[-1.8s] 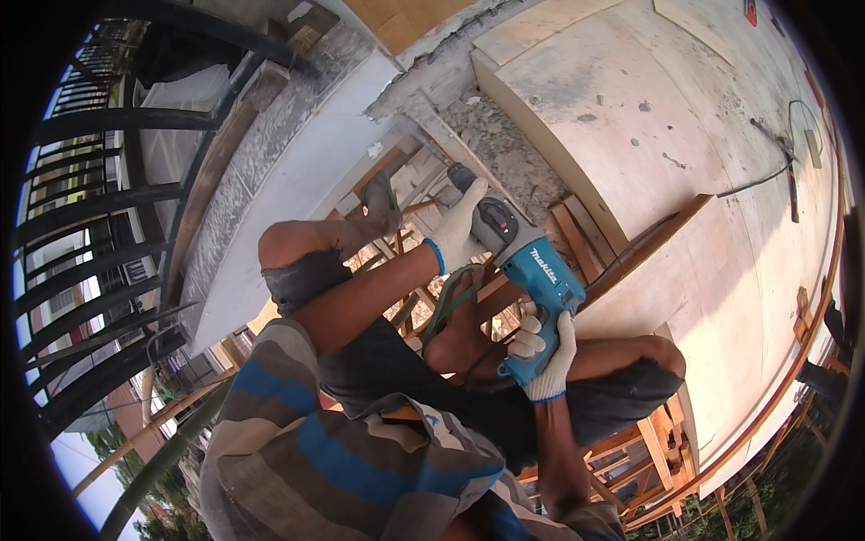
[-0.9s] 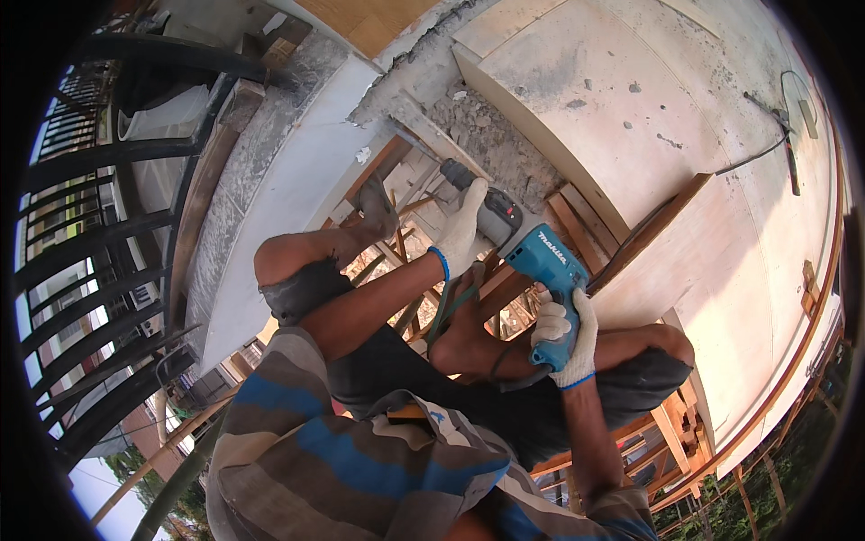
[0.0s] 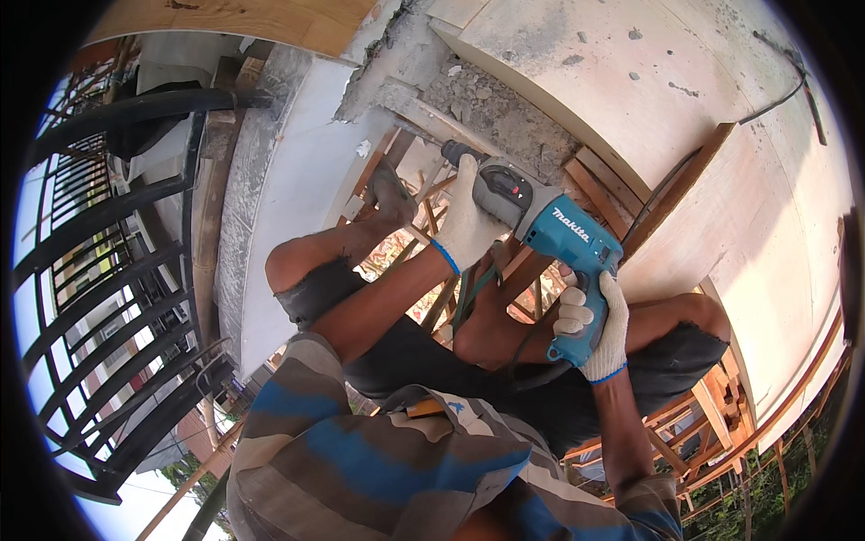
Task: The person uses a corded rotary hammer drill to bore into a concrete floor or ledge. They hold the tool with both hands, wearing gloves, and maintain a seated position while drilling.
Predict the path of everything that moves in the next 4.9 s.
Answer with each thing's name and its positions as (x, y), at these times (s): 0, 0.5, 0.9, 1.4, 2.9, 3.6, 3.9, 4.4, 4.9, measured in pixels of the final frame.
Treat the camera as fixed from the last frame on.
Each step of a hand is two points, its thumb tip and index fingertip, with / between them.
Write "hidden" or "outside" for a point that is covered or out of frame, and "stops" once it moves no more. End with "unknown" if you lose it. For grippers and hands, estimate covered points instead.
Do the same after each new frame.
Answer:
teal and gray corded rotary hammer drill: (541, 219) (486, 251) (455, 277) (408, 294) (461, 288) (481, 279) stops
left hand: (462, 159)/(508, 166) (384, 173)/(459, 171) (399, 193)/(453, 212) (378, 219)/(414, 211) (402, 200)/(462, 196) (424, 205)/(471, 199) (421, 200)/(472, 191) stops
right hand: (605, 277)/(566, 274) (498, 394)/(509, 373) (481, 426)/(489, 375) (461, 431)/(459, 360) (493, 401)/(505, 355) (516, 386)/(517, 349) (510, 385)/(523, 332) (513, 394)/(519, 345) (514, 401)/(517, 351)

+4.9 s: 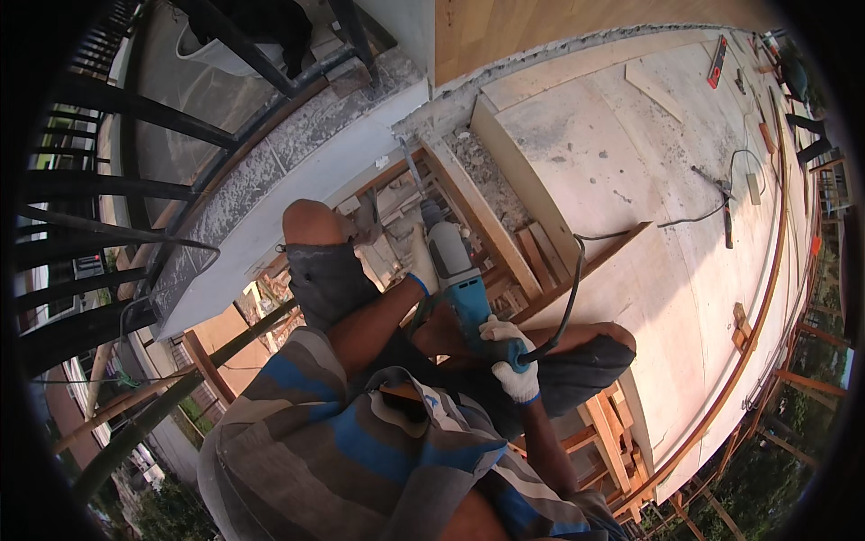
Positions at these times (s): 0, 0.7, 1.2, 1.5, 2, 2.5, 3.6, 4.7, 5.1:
teal and gray corded rotary hammer drill: (462, 281) (468, 280) (464, 281) (464, 279) (461, 276) (467, 270) (479, 271) (487, 265) (487, 263)
right hand: (492, 369)/(491, 336) (489, 364)/(491, 335) (495, 360)/(495, 338) (493, 354)/(497, 336) (494, 352)/(496, 332) (509, 338)/(508, 315) (568, 335)/(534, 311) (583, 321)/(545, 301) (586, 317)/(546, 301)

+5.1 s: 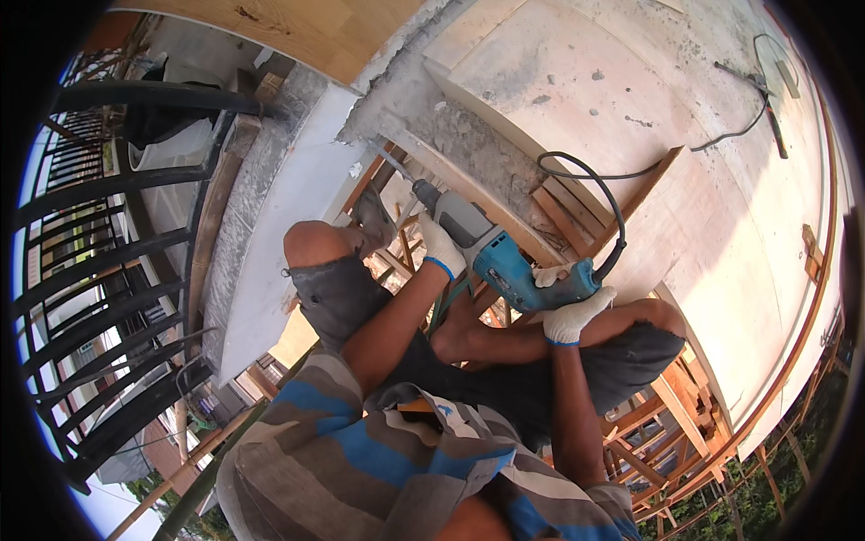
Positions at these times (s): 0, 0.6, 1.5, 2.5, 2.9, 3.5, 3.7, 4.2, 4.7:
right hand: (618, 290)/(566, 278) (616, 286)/(564, 276) (617, 286)/(566, 274) (617, 285)/(565, 273) (616, 285)/(565, 274) (616, 284)/(565, 274) (615, 284)/(564, 274) (617, 286)/(565, 274) (634, 265)/(579, 263)

